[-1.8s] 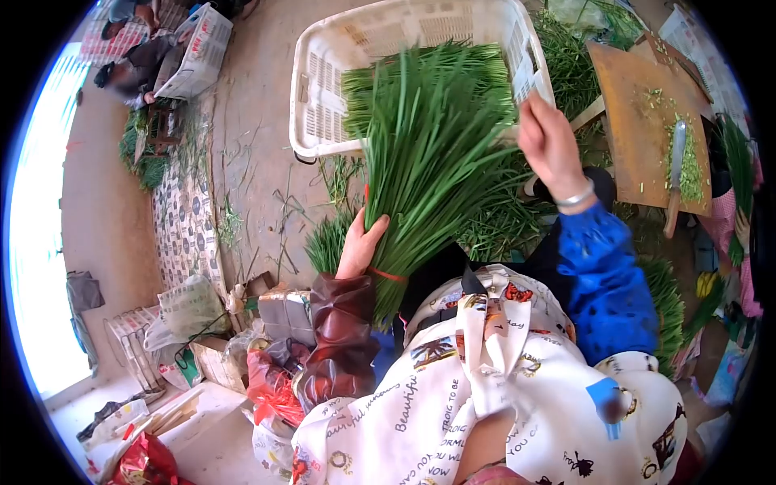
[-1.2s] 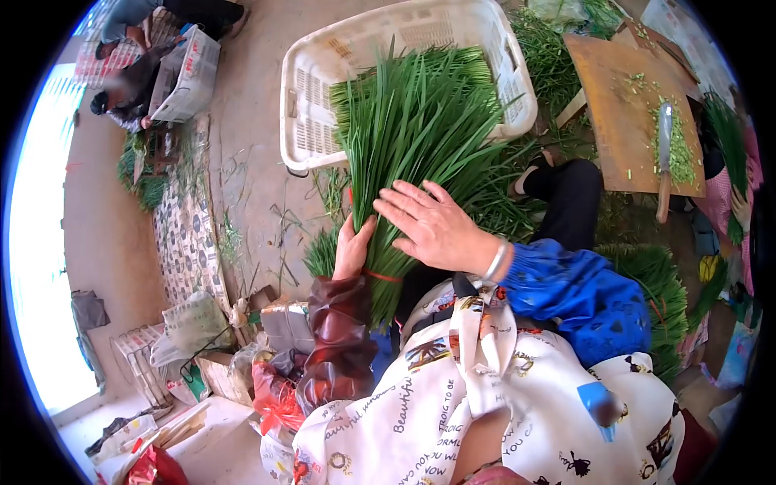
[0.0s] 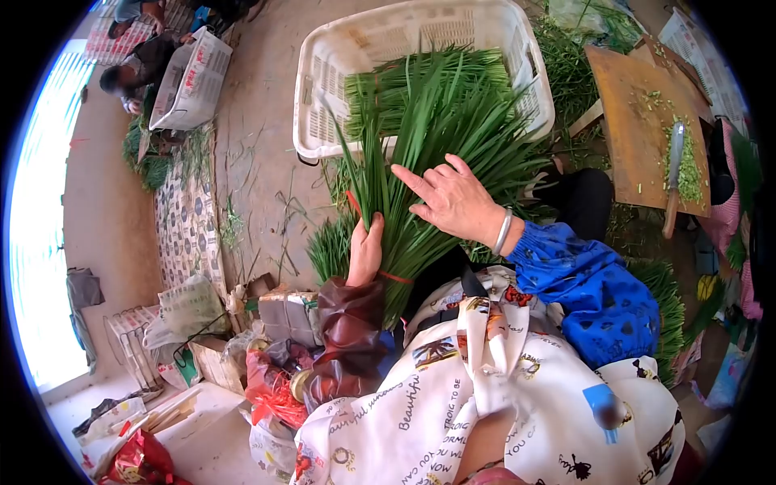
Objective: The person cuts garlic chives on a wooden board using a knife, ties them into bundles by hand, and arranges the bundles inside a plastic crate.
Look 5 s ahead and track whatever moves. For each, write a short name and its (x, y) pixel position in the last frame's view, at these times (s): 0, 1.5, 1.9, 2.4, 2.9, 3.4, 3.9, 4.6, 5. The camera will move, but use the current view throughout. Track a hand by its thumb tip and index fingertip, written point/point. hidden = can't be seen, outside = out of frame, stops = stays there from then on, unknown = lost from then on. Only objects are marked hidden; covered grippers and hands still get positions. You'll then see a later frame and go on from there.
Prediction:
tied bundle of garlic chives: (418, 188) (475, 207) (395, 177) (394, 175) (404, 182) (426, 214) (414, 226) (401, 215) (409, 208)
left hand: (376, 214)/(385, 210) (418, 250)/(426, 226) (362, 210)/(369, 207) (360, 207)/(370, 200) (388, 217)/(383, 203) (368, 279)/(348, 228) (363, 280)/(346, 255) (398, 235)/(391, 202) (417, 230)/(403, 194)
right hand: (419, 210)/(404, 172) (519, 159)/(498, 158) (558, 150)/(550, 142) (405, 242)/(390, 200) (468, 160)/(462, 124) (436, 247)/(382, 206) (433, 247)/(421, 195) (409, 206)/(426, 203) (549, 295)/(534, 295)

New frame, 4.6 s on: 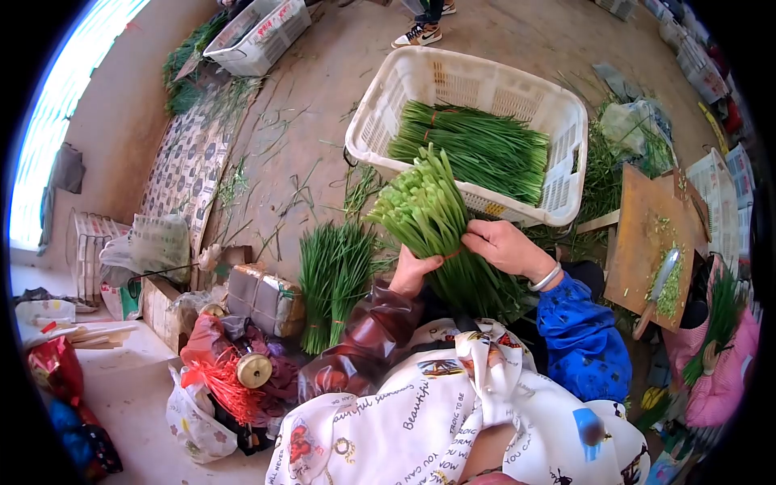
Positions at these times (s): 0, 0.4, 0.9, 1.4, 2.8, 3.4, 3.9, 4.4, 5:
tied bundle of garlic chives: (451, 242) (457, 240) (472, 244) (493, 251) (449, 151) (546, 162) (593, 127) (487, 91) (464, 118)
left hand: (442, 258)/(441, 229) (459, 261)/(455, 226) (474, 280)/(470, 239) (492, 300)/(490, 249) (443, 178)/(421, 126) (576, 195)/(540, 119) (444, 225)/(449, 210) (447, 125)/(447, 120) (445, 120)/(438, 115)
right hand: (466, 238)/(477, 241) (569, 337)/(555, 335) (514, 251)/(513, 244) (563, 235)/(563, 214) (603, 286)/(626, 230) (518, 218)/(542, 156) (595, 116)/(600, 95) (493, 96)/(487, 69) (460, 100)/(449, 81)

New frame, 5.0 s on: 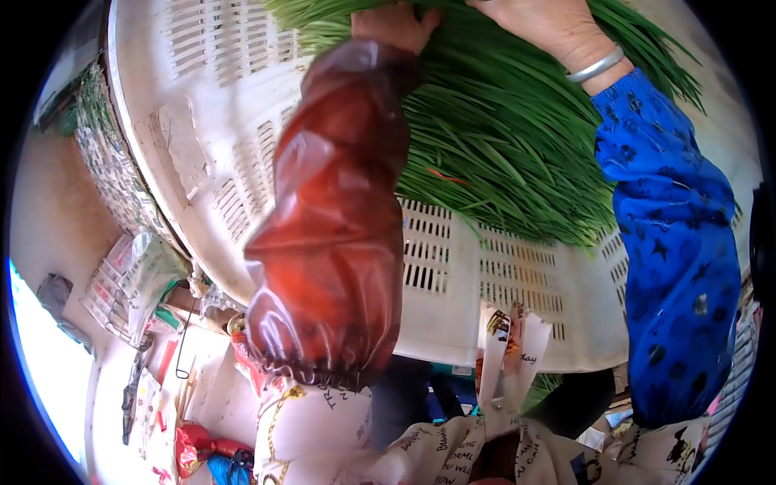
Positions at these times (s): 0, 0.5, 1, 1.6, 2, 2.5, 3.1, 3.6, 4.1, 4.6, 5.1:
tied bundle of garlic chives: (497, 30) (473, 8) (481, 23) (534, 6) stops
left hand: (434, 14)/outside (433, 42)/(401, 15) outside (393, 71)/(376, 26) (416, 419)/(418, 411) (432, 413)/(425, 424) (402, 312)/(389, 284) (404, 311)/(405, 298) (404, 315)/(409, 304) (405, 312)/(405, 303) (405, 305)/(401, 291)
right hand: outside (445, 6)/outside (455, 2)/outside (690, 205)/(696, 171) (556, 438)/(566, 431) (539, 419)/(563, 421) (617, 398)/(621, 384) (656, 137)/(652, 129) (644, 112)/(643, 111) (711, 204)/(699, 195) (574, 417)/(601, 417)

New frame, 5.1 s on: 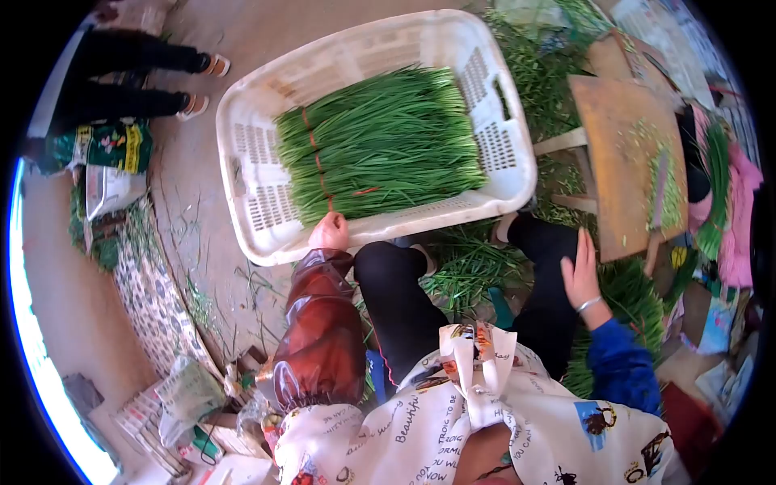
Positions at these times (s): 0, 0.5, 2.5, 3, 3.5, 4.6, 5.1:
tied bundle of garlic chives: hidden (625, 390) (632, 395) (675, 339) (659, 197) (690, 201) (676, 207)
wooden-handled knife: (656, 212) (656, 212) (656, 212) (656, 212) (656, 212) (663, 237) (664, 239)
left hand: (340, 217)/(339, 217) (398, 241)/(394, 227) (507, 247)/(501, 233) (673, 332)/(673, 305) (597, 148)/(596, 140) (626, 183)/(660, 162) (624, 205)/(654, 167)
right hand: (569, 256)/(585, 225) (556, 347)/(573, 327) (629, 409)/(624, 398) (661, 335)/(643, 329) (660, 254)/(671, 243) (643, 271)/(648, 264) (640, 281)/(652, 270)

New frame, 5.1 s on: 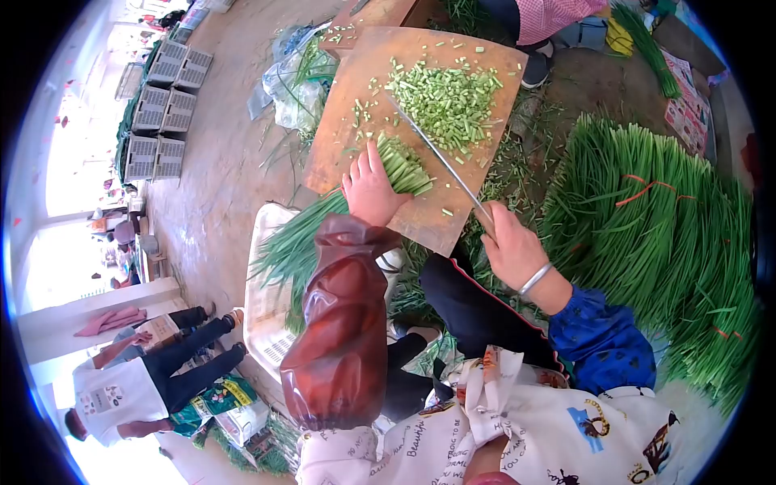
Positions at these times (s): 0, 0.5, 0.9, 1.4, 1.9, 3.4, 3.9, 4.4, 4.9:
tied bundle of garlic chives: (339, 209) (337, 206) (333, 211) (330, 206) (332, 203) (333, 206) (329, 215) (343, 174) (343, 164)
wooden-handled knife: (451, 172) (429, 179) (423, 176) (430, 167) (408, 143) (421, 138) (386, 137) (420, 117) (419, 122)
left hand: (409, 197)/(370, 144) (406, 191)/(383, 153) (405, 186)/(384, 152) (407, 182)/(388, 143) (409, 185)/(390, 159) (404, 183)/(377, 146) (404, 183)/(379, 148) (409, 179)/(403, 134) (390, 200)/(369, 140)
right hand: (488, 239)/(492, 207) (473, 244)/(477, 222) (465, 248)/(472, 223) (474, 228)/(473, 210) (441, 189)/(442, 171) (466, 181)/(464, 161) (422, 158)/(421, 146) (456, 145)/(466, 124) (458, 145)/(448, 128)

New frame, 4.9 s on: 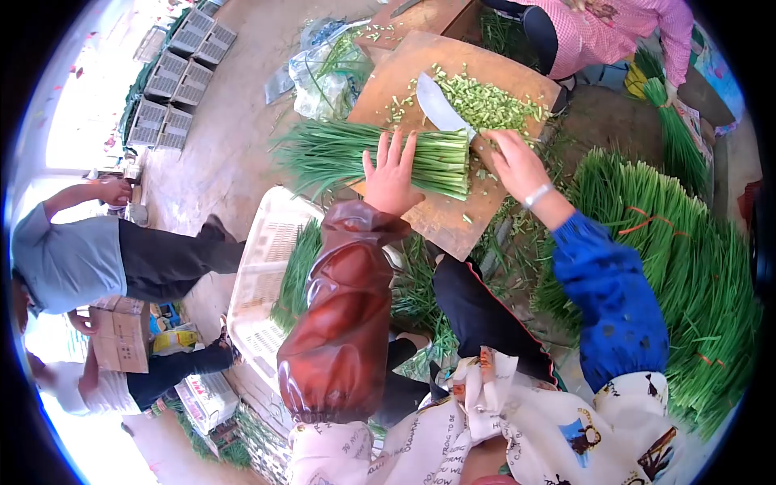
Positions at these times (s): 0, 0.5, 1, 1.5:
left hand: (420, 196)/(412, 134) (419, 186)/(411, 136) (381, 267)/(370, 244) (354, 373)/(327, 368)
right hand: (497, 154)/(491, 136) (504, 130)/(503, 142) (526, 295)/(532, 267) (502, 349)/(511, 320)

